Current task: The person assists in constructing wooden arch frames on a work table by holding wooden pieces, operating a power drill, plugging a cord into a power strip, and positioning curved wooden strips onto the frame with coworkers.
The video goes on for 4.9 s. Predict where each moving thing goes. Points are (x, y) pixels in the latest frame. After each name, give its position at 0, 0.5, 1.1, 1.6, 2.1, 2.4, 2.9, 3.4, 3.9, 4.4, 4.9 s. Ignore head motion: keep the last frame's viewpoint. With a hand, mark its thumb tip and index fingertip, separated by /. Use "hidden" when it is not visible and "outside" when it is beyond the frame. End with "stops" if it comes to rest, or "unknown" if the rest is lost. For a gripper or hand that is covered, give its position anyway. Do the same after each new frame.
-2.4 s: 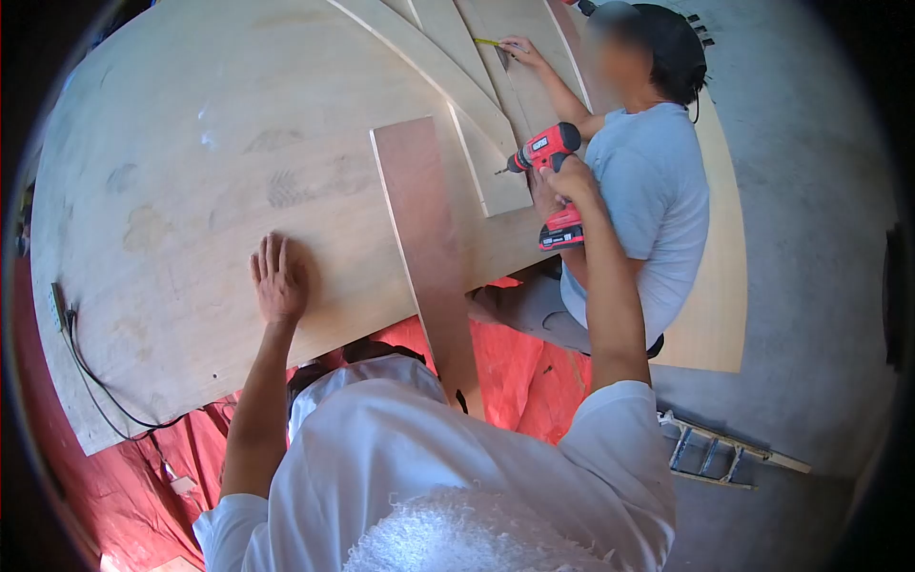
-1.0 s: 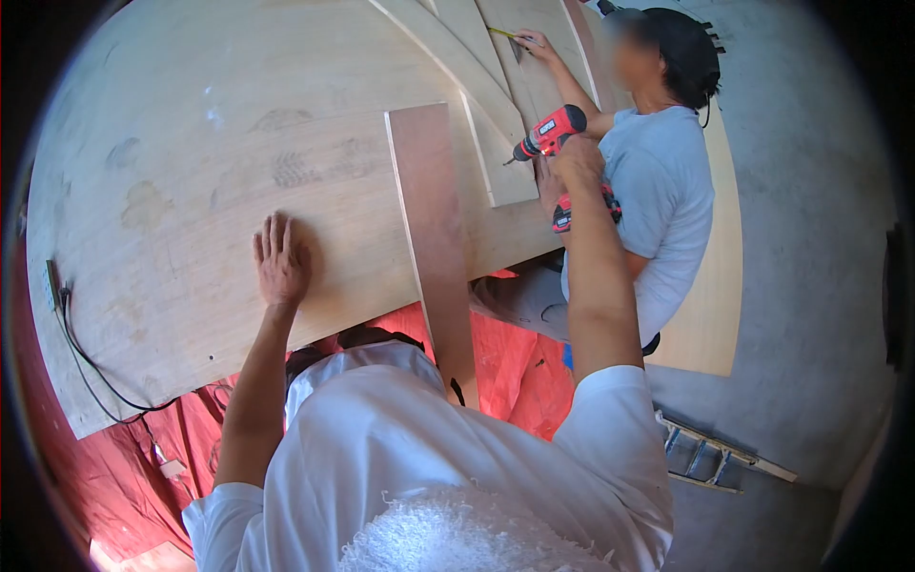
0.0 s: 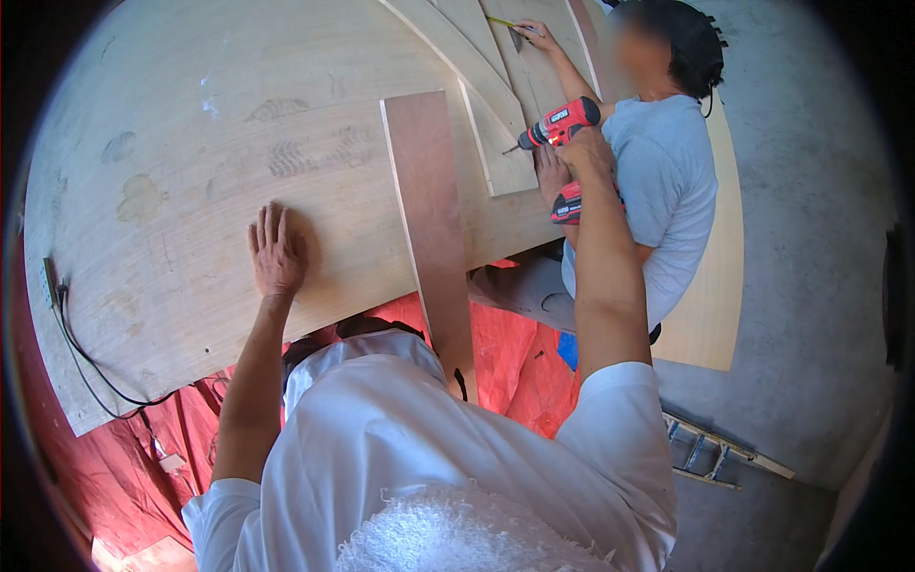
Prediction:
red and black cordless drill: (570, 144) (588, 128) (309, 205) (308, 213) stops
right hand: (559, 151)/(586, 140) (571, 128)/(597, 125) (296, 202)/(307, 202) (302, 240)/(310, 232) (458, 250)/(481, 232) (468, 255)/(485, 244) (469, 252)/(483, 244) (471, 253)/(480, 246) (472, 253)/(480, 246) (475, 253)/(483, 245) (498, 227)/(494, 233)

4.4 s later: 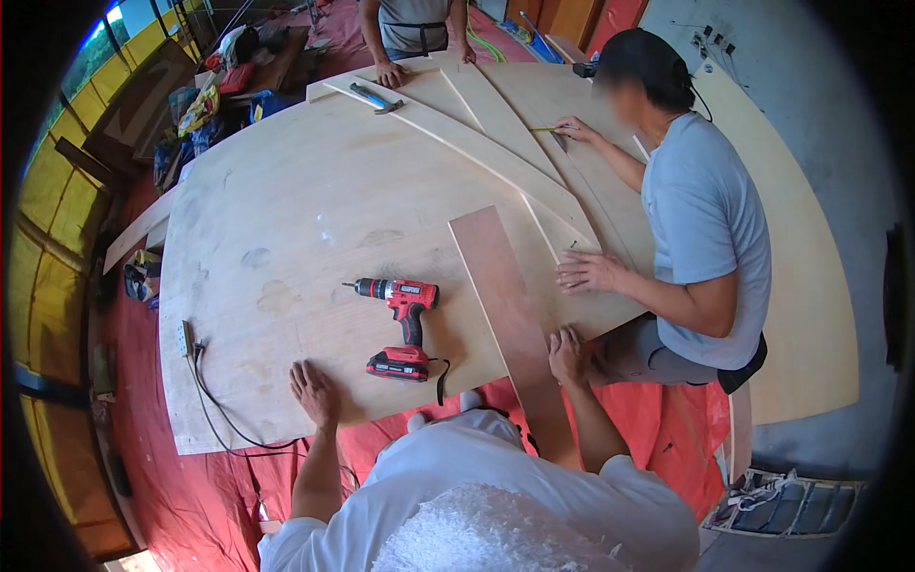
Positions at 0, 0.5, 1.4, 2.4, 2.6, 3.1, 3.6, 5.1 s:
right hand: (554, 335)/(563, 328) (561, 304)/(563, 311) outside (319, 16)/(343, 43) (311, 38)/(352, 66) (311, 39)/(355, 50) (332, 40)/(372, 64) (357, 108)/(382, 126)

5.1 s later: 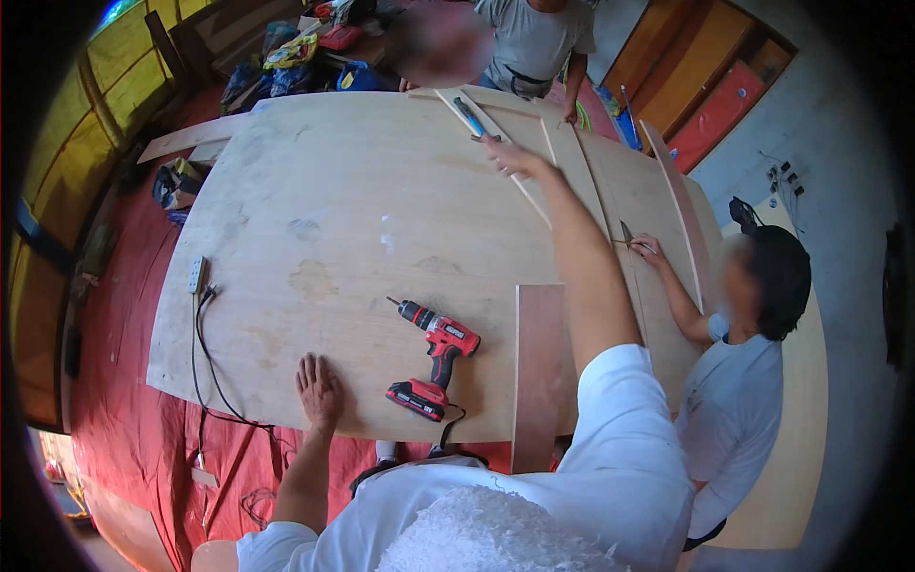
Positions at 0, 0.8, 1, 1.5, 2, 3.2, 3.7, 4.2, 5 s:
right hand: (480, 136)/(491, 162) (586, 373)/(585, 369) (570, 402)/(570, 396) stops

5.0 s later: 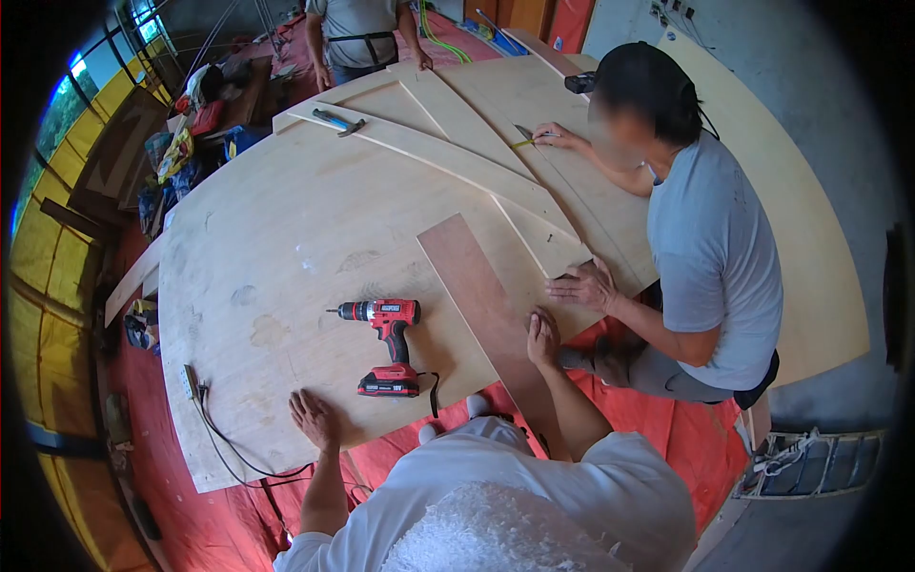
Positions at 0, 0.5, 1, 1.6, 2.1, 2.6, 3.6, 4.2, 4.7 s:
right hand: (535, 317)/(535, 311) (535, 315)/(535, 309) (534, 316)/(535, 310) (534, 316)/(534, 311) (535, 316)/(533, 310) (535, 316)/(533, 313) (535, 317)/(534, 311) (536, 316)/(535, 312) (511, 317)/(516, 307)

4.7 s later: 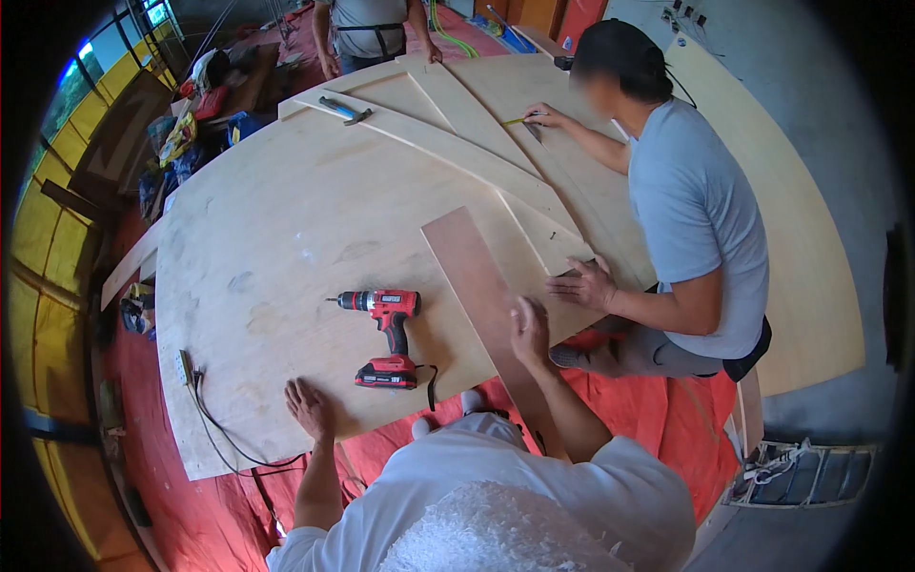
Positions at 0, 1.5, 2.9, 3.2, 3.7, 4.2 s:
red and black cordless drill: (390, 323) (394, 340) (586, 310) (590, 269) (598, 217) (594, 217)
left hand: (312, 390)/(296, 380) (338, 390)/(322, 372) (360, 347)/(348, 329) stops
right hand: (513, 312)/(517, 302) (377, 328)/(384, 321) (561, 314)/(568, 289) (564, 272)/(570, 261) (573, 218)/(582, 217) (573, 221)/(582, 220)

